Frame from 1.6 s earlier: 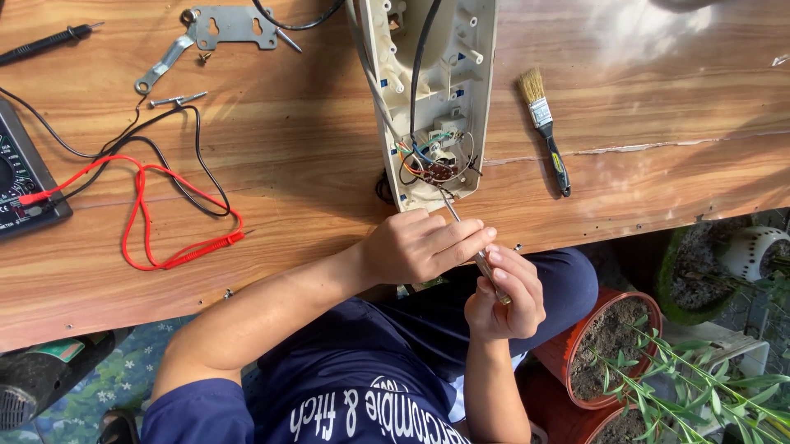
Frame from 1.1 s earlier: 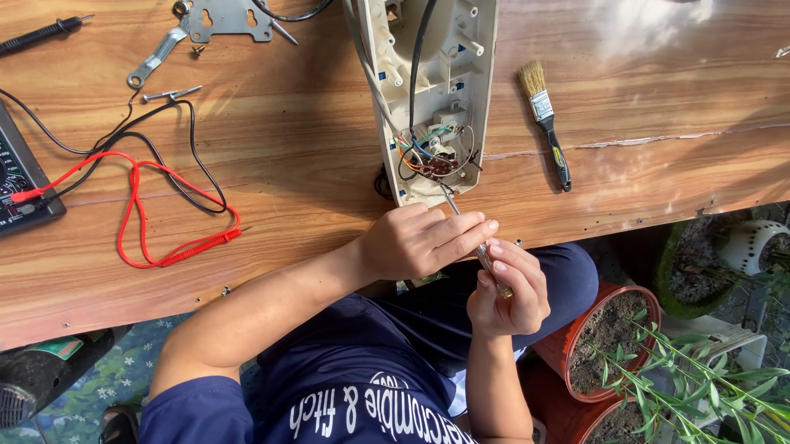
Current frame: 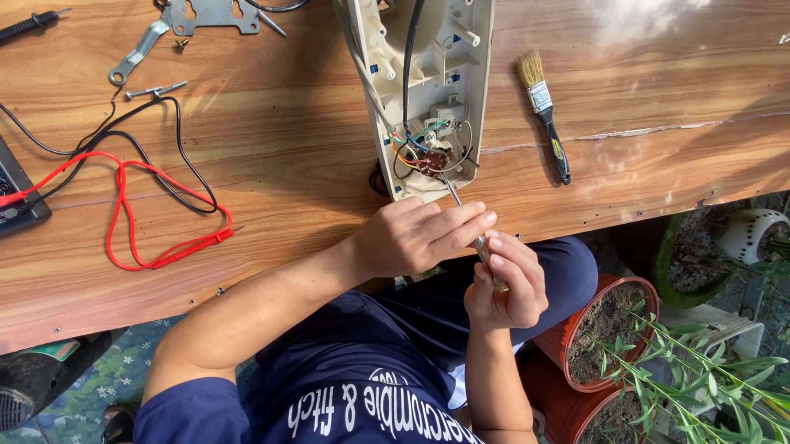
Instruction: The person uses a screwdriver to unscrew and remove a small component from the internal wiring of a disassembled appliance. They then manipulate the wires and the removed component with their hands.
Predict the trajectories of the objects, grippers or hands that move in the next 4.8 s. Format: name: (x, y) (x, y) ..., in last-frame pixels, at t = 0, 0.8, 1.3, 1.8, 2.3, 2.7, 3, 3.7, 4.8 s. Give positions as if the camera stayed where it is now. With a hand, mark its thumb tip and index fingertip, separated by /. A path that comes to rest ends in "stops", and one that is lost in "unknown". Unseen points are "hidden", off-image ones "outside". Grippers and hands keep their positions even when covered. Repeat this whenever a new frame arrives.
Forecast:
clear-handled tester screwdriver: (478, 239) (478, 244) (469, 243) (517, 253) (479, 191) (471, 205) (465, 202) (450, 196) (450, 196)
cream plastic appliance housing with wiring: (425, 76) (425, 76) (425, 76) (425, 76) (431, 94) (427, 92) (428, 93) (429, 93) (428, 71)
left hand: (475, 240)/(493, 219) (472, 241)/(496, 222) (471, 237)/(478, 227) (484, 265)/(479, 240) (438, 158)/(406, 106) (441, 155)/(411, 104) (443, 156)/(409, 102) (447, 160)/(414, 105) (439, 172)/(430, 107)
right hand: (473, 267)/(490, 257) (476, 273)/(493, 262) (464, 270)/(483, 263) (560, 293)/(557, 266) (449, 180)/(451, 184) (446, 183)/(449, 180) (438, 180)/(443, 177) (445, 177)/(444, 178) (443, 187)/(446, 182)

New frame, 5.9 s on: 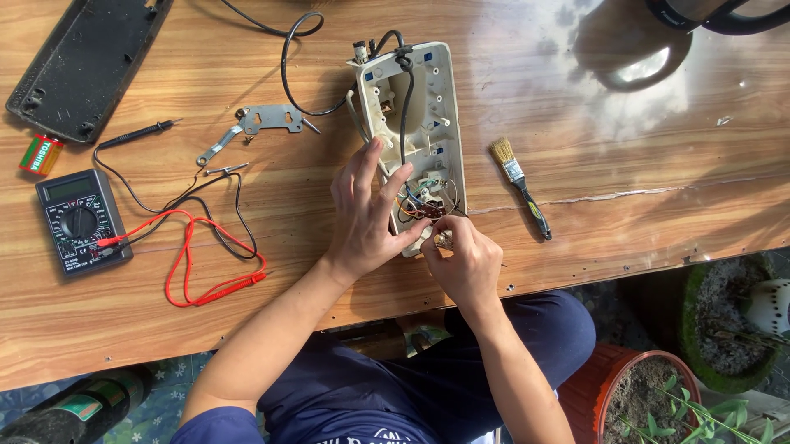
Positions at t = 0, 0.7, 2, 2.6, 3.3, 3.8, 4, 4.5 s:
clear-handled tester screwdriver: (443, 241) (441, 239) (436, 249) (503, 172) (554, 168) (488, 239) (479, 240) (523, 250)
left hand: (429, 215)/(413, 165) (429, 217)/(414, 164) (427, 223)/(411, 174) (430, 215)/(413, 167) (377, 188)/(374, 159) (409, 213)/(394, 160) (406, 209)/(394, 159) (383, 194)/(373, 152)
right hand: (438, 234)/(437, 229) (434, 227)/(437, 225) (429, 240)/(431, 237) (489, 170)/(494, 166) (531, 146)/(531, 169) (517, 233)/(501, 230) (484, 232)/(490, 239) (538, 218)/(509, 238)

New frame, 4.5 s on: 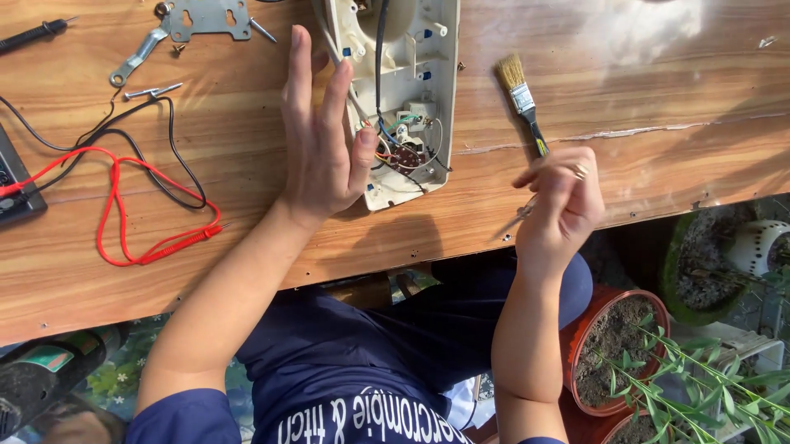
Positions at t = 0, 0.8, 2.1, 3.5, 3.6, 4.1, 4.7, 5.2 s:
clear-handled tester screwdriver: (538, 203) (523, 185) (509, 170) (482, 164) (484, 168) (461, 165) (475, 169) (461, 168)
cream plastic appliance housing with wiring: (399, 76) (399, 76) (399, 76) (399, 76) (399, 76) (401, 59) (401, 64) (396, 75)
left hand: (362, 129)/(347, 67) (369, 147)/(386, 124) (382, 151)/(404, 135) (368, 134)/(342, 138) (387, 132)/(354, 132) (393, 134)/(368, 125) (385, 132)/(367, 123) (374, 126)/(356, 129)
right hand: (562, 163)/(521, 188) (565, 197)/(541, 176) (527, 175)/(518, 166) (493, 178)/(497, 169) (493, 179)/(498, 170) (470, 175)/(468, 166) (487, 176)/(485, 168) (475, 177)/(477, 171)

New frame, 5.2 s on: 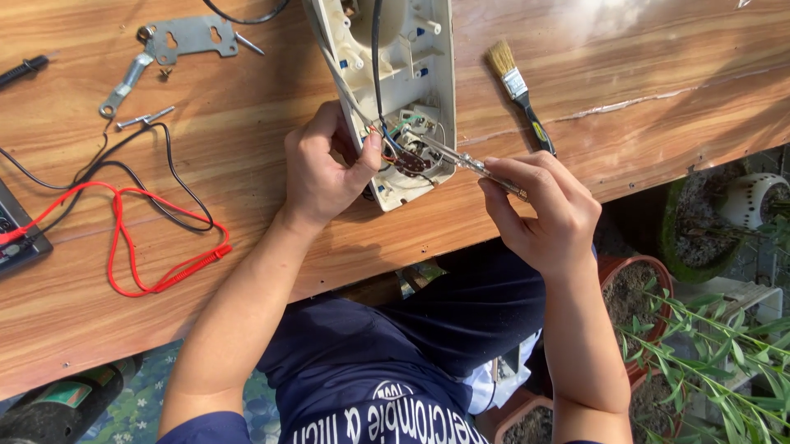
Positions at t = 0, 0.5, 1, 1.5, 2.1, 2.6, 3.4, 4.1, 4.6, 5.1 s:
clear-handled tester screwdriver: (469, 164) (463, 170) (465, 164) (458, 167) (447, 164) (426, 159) (429, 148) hidden hidden hidden
cream plastic appliance housing with wiring: (391, 76) (389, 77) (392, 77) (392, 79) (396, 95) (395, 103) (405, 127) (401, 132) (399, 122) (389, 72)
left hand: (376, 131)/(357, 135) (377, 131)/(358, 135) (375, 132)/(358, 134) (376, 134)/(359, 134) (376, 138)/(356, 139) (371, 140)/(353, 140) (375, 145)/(362, 143) (368, 151)/(358, 146) (369, 149)/(358, 147) (341, 191)/(341, 166)
right hand: (483, 172)/(485, 166) (478, 182)/(476, 175) (483, 175)/(480, 168) (473, 182)/(477, 172) (447, 178)/(480, 184) (485, 171)/(482, 196) (441, 153)/(501, 203) (430, 154)/(474, 196) (434, 148)/(466, 178) (429, 154)/(436, 137)

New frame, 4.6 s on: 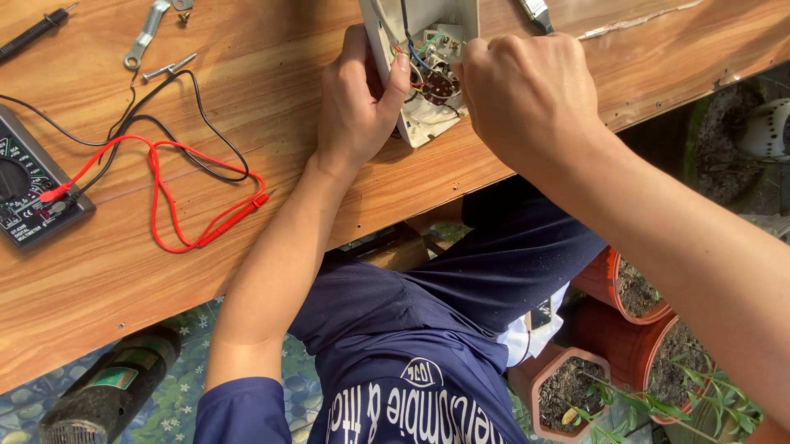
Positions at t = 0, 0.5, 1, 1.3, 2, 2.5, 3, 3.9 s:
clear-handled tester screwdriver: hidden hidden (486, 77) (497, 71) (500, 61) (508, 56) (498, 59) (488, 70)
cream plastic appliance housing with wiring: (426, 35) outside stops
left hand: (403, 55)/(388, 59) (385, 86)/(382, 60) (449, 55)/(470, 49) (457, 44)/(476, 46) (470, 19)/(462, 46) (482, 18)/(475, 41) (473, 47)/(487, 33) (482, 50)/(472, 47)
right hand: (464, 59)/(499, 87) (464, 55)/(471, 33) (489, 89)/(532, 32) (505, 87)/(531, 73) (521, 75)/(534, 62) (530, 68)/(543, 54) (495, 88)/(536, 60) (493, 87)/(521, 81)

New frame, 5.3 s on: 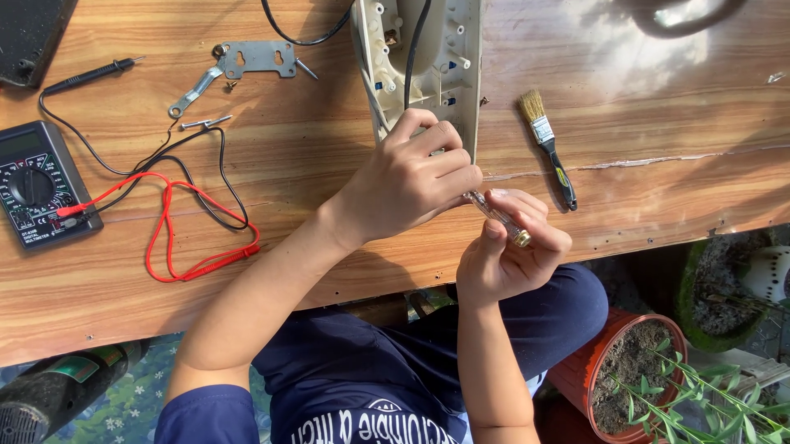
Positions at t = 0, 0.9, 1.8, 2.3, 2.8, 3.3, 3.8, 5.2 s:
clear-handled tester screwdriver: (490, 211) (482, 214) (590, 237) (602, 246) (602, 248) (599, 249) (599, 251) (533, 243)
left hand: (487, 192)/(461, 185) (436, 153)/(426, 159) (441, 174)/(451, 146) (458, 163)/(449, 154) (448, 161)/(434, 161) (451, 162)/(436, 165) (441, 154)/(430, 161) (423, 208)/(403, 156)
right hand: (494, 223)/(516, 218) (481, 228)/(499, 226) (638, 232)/(645, 217) (652, 243)/(663, 232) (652, 245)/(659, 230) (649, 247)/(655, 231) (649, 248)/(654, 231) (543, 206)/(530, 202)

